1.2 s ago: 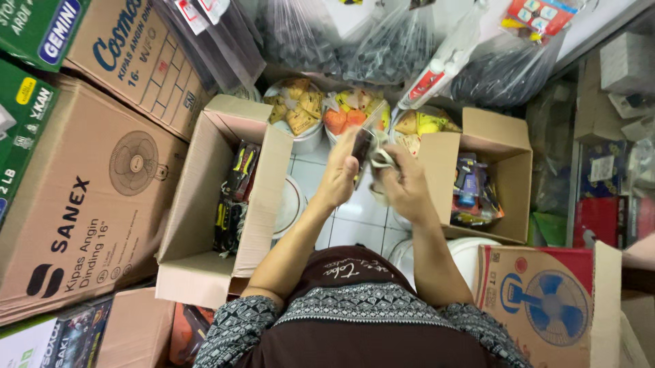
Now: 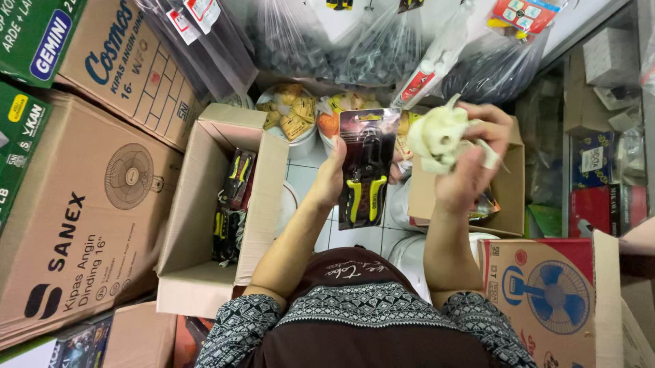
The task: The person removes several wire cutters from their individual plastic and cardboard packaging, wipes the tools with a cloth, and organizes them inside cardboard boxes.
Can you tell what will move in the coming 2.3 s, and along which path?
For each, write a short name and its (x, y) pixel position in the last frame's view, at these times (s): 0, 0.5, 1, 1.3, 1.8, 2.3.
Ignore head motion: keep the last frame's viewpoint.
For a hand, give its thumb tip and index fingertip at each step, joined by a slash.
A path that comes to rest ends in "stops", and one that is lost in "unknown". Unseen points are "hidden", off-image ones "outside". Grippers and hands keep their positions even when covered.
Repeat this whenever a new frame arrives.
packaged yellow-black wire cutter: (365, 167) (358, 181) (356, 154) (352, 145) (349, 153) (365, 129)
pale yellow cloth: (442, 138) (418, 120) (381, 137) (384, 164) (392, 166) (397, 155)
left hand: (332, 138)/(389, 144) (342, 145)/(382, 161) (344, 140)/(369, 124) (335, 133)/(368, 128) (329, 134)/(359, 128) (331, 122)/(330, 95)
right hand: (465, 147)/(463, 128) (411, 101)/(416, 93) (379, 132)/(386, 125) (384, 150)/(387, 145) (386, 168)/(391, 148) (375, 185)/(382, 148)

